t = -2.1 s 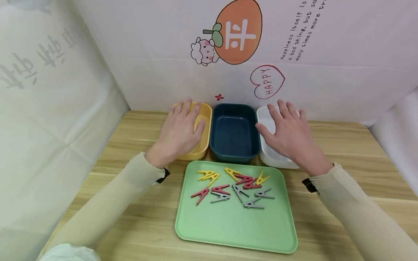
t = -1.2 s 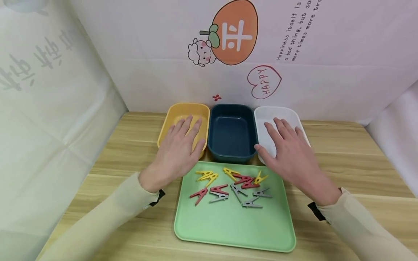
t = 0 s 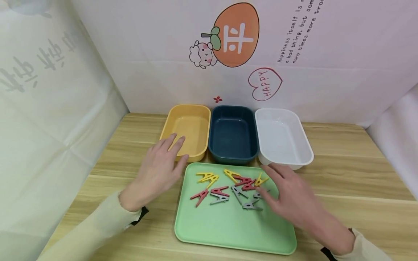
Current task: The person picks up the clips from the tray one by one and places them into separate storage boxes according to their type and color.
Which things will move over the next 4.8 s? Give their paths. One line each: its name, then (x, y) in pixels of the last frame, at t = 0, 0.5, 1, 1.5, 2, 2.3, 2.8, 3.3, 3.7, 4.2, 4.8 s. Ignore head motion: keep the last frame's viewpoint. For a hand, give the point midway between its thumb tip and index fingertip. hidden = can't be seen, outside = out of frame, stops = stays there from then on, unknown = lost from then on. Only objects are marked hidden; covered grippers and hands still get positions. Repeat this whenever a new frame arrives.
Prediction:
left hand: (190, 147) (175, 152) (168, 150) stops
right hand: (263, 177) (261, 196) (261, 200) (261, 205) (259, 207) (259, 207) (262, 210) (265, 210) (267, 209) stops

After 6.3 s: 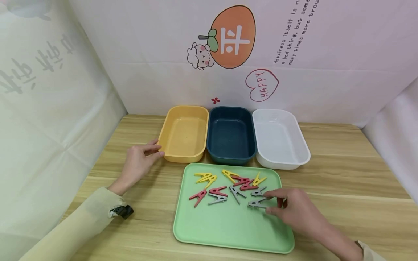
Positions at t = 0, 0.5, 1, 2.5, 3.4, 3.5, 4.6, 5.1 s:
gray plastic clothespin: (257, 204) (257, 196) (254, 189) (240, 157) (228, 144) (225, 142) (208, 130) (202, 129)
right hand: (267, 205) (268, 197) (266, 190) (252, 158) (239, 144) (237, 143) (218, 130) (212, 128)

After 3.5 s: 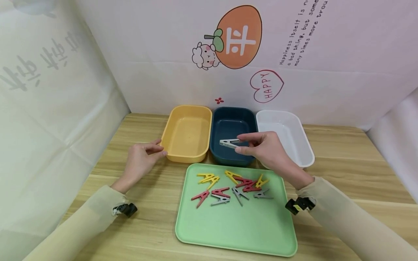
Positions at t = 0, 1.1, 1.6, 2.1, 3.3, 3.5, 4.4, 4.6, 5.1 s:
gray plastic clothespin: (229, 143) (211, 131) (206, 129) (199, 128) (190, 125) (189, 126) (186, 128) stops
right hand: (241, 144) (222, 130) (216, 128) (209, 128) (199, 125) (198, 126) (194, 127) stops

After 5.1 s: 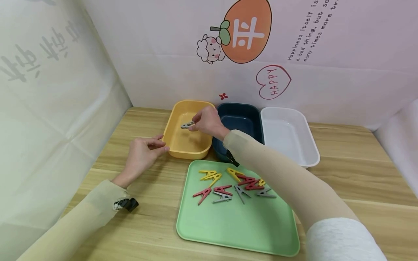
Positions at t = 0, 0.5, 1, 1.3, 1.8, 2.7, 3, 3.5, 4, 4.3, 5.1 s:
right hand: (194, 125) (193, 125) (193, 125) (192, 131) (209, 148) (245, 173) (252, 179) (257, 188) (264, 193) (268, 191) (272, 187)

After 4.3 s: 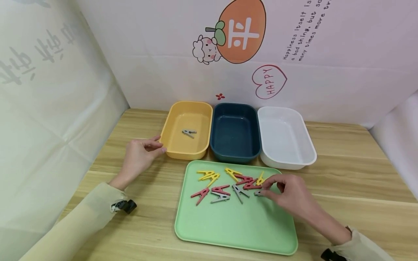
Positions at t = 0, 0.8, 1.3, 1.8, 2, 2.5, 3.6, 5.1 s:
yellow plastic clothespin: (261, 179) (261, 179) (263, 180) (264, 180) (265, 180) (267, 181) (268, 180) (270, 180)
right hand: (264, 190) (269, 186) (272, 179) (275, 182) (275, 180) (276, 181) (276, 182) (280, 182)

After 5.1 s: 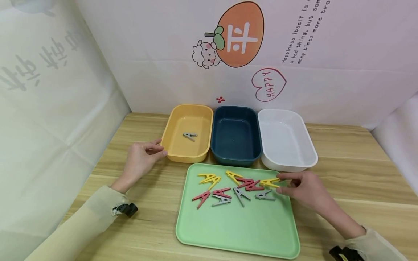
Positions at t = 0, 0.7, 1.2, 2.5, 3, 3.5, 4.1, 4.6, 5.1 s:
yellow plastic clothespin: (270, 183) (267, 178) (262, 171) (255, 141) (248, 130) (242, 126) (237, 123) (234, 122) (233, 125)
right hand: (280, 184) (278, 179) (273, 171) (267, 142) (260, 130) (254, 125) (248, 123) (245, 122) (242, 124)

